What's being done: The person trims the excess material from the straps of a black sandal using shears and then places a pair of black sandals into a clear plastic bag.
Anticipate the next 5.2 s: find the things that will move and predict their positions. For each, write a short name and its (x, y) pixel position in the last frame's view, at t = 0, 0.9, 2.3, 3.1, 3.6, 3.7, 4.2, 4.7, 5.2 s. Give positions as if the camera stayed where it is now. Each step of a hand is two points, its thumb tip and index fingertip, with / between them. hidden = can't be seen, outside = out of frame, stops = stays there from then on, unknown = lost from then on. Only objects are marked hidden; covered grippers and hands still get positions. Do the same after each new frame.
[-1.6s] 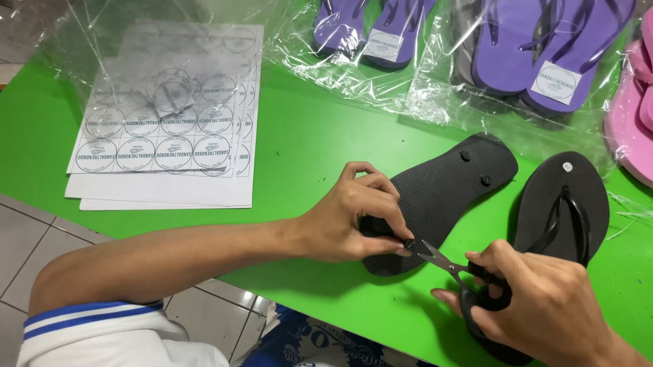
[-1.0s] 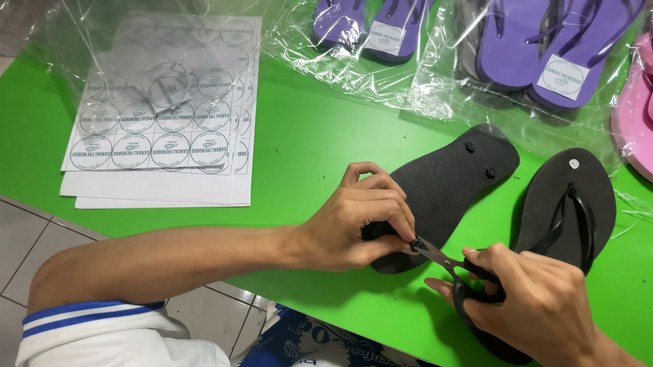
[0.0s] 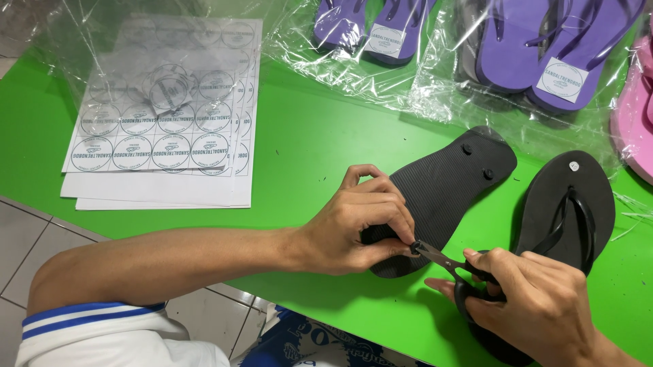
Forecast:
left hand: (417, 247)/(407, 243) (416, 249)/(408, 244) (416, 244)/(411, 244) (414, 240)/(405, 243) (417, 243)/(409, 241) (410, 239)/(406, 238) (408, 234)/(414, 226) (403, 232)/(435, 247) (414, 246)/(414, 239)
right hand: (435, 286)/(479, 270) (439, 286)/(484, 268) (434, 293)/(483, 267) (448, 277)/(485, 279) (434, 289)/(483, 268) (438, 281)/(489, 262) (441, 276)/(492, 258) (437, 281)/(490, 262) (439, 278)/(490, 270)

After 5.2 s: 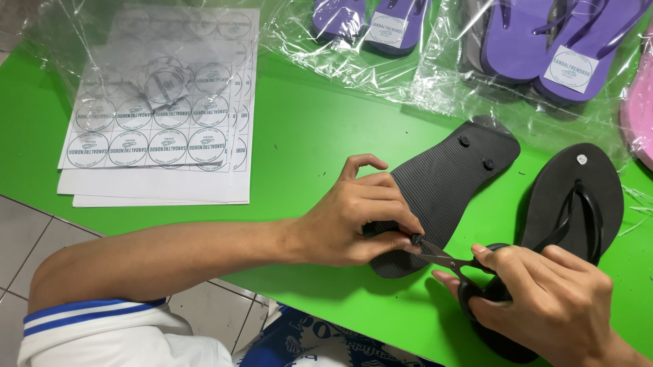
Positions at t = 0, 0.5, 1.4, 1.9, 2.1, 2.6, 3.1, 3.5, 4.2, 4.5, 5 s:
black-handled scissors: (458, 264) (457, 261) (457, 260) (469, 249) (464, 258) (460, 261) (464, 249) (472, 250) (474, 251) (476, 249) (469, 243)
left hand: (415, 242)/(415, 235) (416, 243)/(414, 237) (416, 242)/(414, 235) (412, 250)/(418, 238) (418, 242)/(416, 230) (413, 252)/(410, 238) (420, 254)/(413, 231) (421, 251)/(424, 236) (423, 246)/(433, 239) (421, 230)/(421, 231) (423, 229)/(421, 226)
right hand: (440, 274)/(493, 266) (441, 266)/(491, 270) (442, 264)/(492, 266) (464, 245)/(504, 264) (444, 269)/(498, 263) (455, 266)/(486, 257) (459, 249)/(490, 256) (455, 253)/(485, 230) (439, 252)/(477, 238) (438, 274)/(496, 236) (489, 241)/(499, 235)

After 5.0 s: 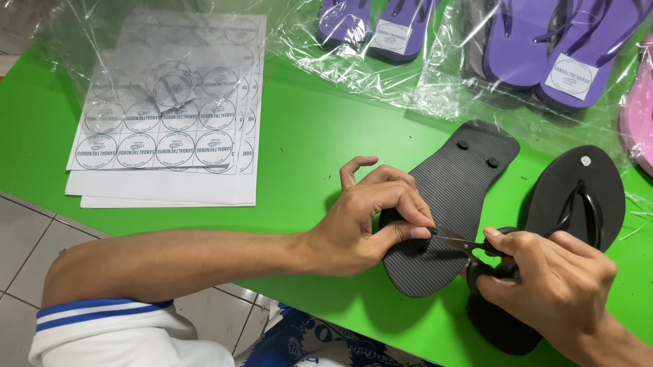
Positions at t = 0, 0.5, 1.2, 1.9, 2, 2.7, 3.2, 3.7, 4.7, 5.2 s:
right hand: (491, 245)/(501, 239) (482, 238)/(503, 249) (483, 245)/(506, 258) (462, 263)/(495, 251) (462, 264)/(493, 256) (466, 262)/(498, 252) (470, 260)/(509, 256) (472, 257)/(510, 261) (470, 263)/(509, 258) (481, 264)/(507, 259)

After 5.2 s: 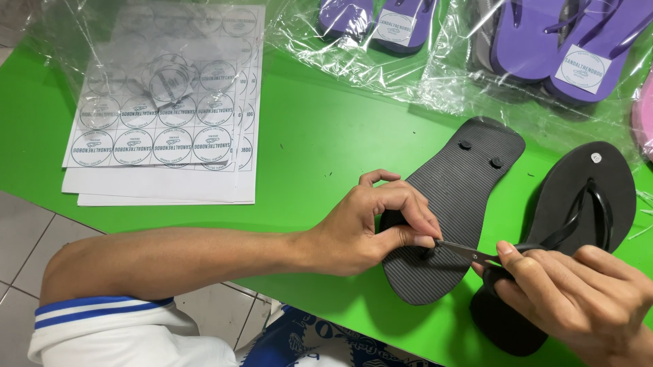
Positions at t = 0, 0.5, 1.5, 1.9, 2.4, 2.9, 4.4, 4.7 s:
black sandal with ribbed sole: (449, 206) (452, 193) stops
left hand: (432, 243)/(424, 240) (430, 239)/(434, 231) (427, 245)/(426, 220) (428, 246)/(424, 220) (427, 246)/(425, 223) (426, 245)/(424, 222) (430, 242)/(425, 220) (432, 245)/(429, 222)
right hand: (486, 265)/(513, 259) (461, 272)/(511, 255) (475, 264)/(512, 263) (461, 267)/(509, 261) (461, 263)/(513, 266) (466, 265)/(512, 269) (449, 278)/(503, 260) (448, 281)/(502, 259)

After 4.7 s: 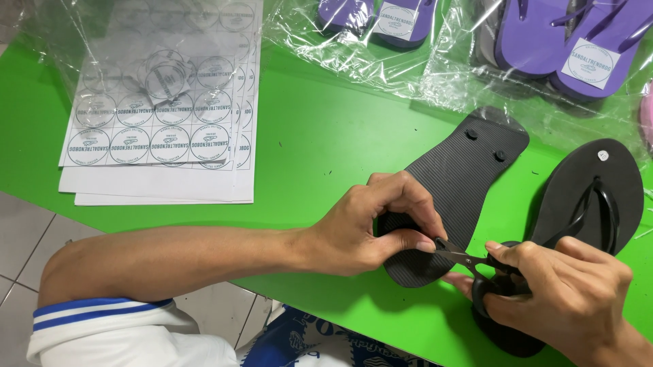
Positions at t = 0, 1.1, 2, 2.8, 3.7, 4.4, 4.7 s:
black-handled scissors: (473, 263) (476, 263) (481, 263) (499, 270) (491, 250) (459, 264) (473, 252)
black sandal with ribbed sole: (450, 193) (449, 187) (448, 188) (448, 182) (446, 176) (446, 170) (448, 168)
left hand: (434, 246)/(431, 222) (430, 238)/(425, 220) (429, 240)/(411, 226) (427, 237)/(425, 219) (404, 250)/(398, 236) (402, 243)/(394, 230) (396, 224)/(400, 216)
right hand: (450, 280)/(506, 258) (458, 271)/(509, 271) (479, 267)/(523, 281) (470, 294)/(514, 285) (468, 258)/(523, 252) (447, 276)/(486, 263) (459, 270)/(503, 259)

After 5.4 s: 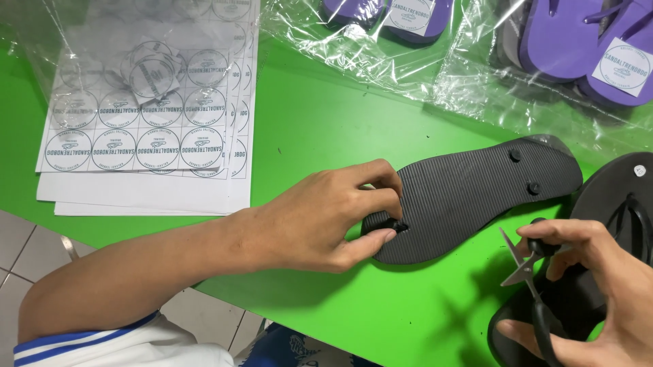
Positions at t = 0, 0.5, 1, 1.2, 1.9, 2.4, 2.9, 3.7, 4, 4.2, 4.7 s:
black-handled scissors: (527, 269) (501, 254) (476, 232) (458, 254) (445, 240) (442, 241) (439, 242) stops
black sandal with ribbed sole: (466, 197) (469, 200) (468, 210) (465, 218) (456, 217) stops
left hand: (393, 237)/(391, 219) (382, 228)/(383, 216) (378, 233)/(370, 229) (379, 240)/(367, 231) (374, 244)/(366, 238) stops
right hand: (503, 320)/(527, 227) (490, 303)/(513, 229) (500, 260)/(504, 234) (488, 290)/(477, 241) (475, 258)/(463, 232) (472, 256)/(460, 234) (469, 251)/(457, 232) (465, 252)/(452, 233) (465, 253)/(456, 235) (459, 262)/(453, 235) (464, 253)/(452, 234)

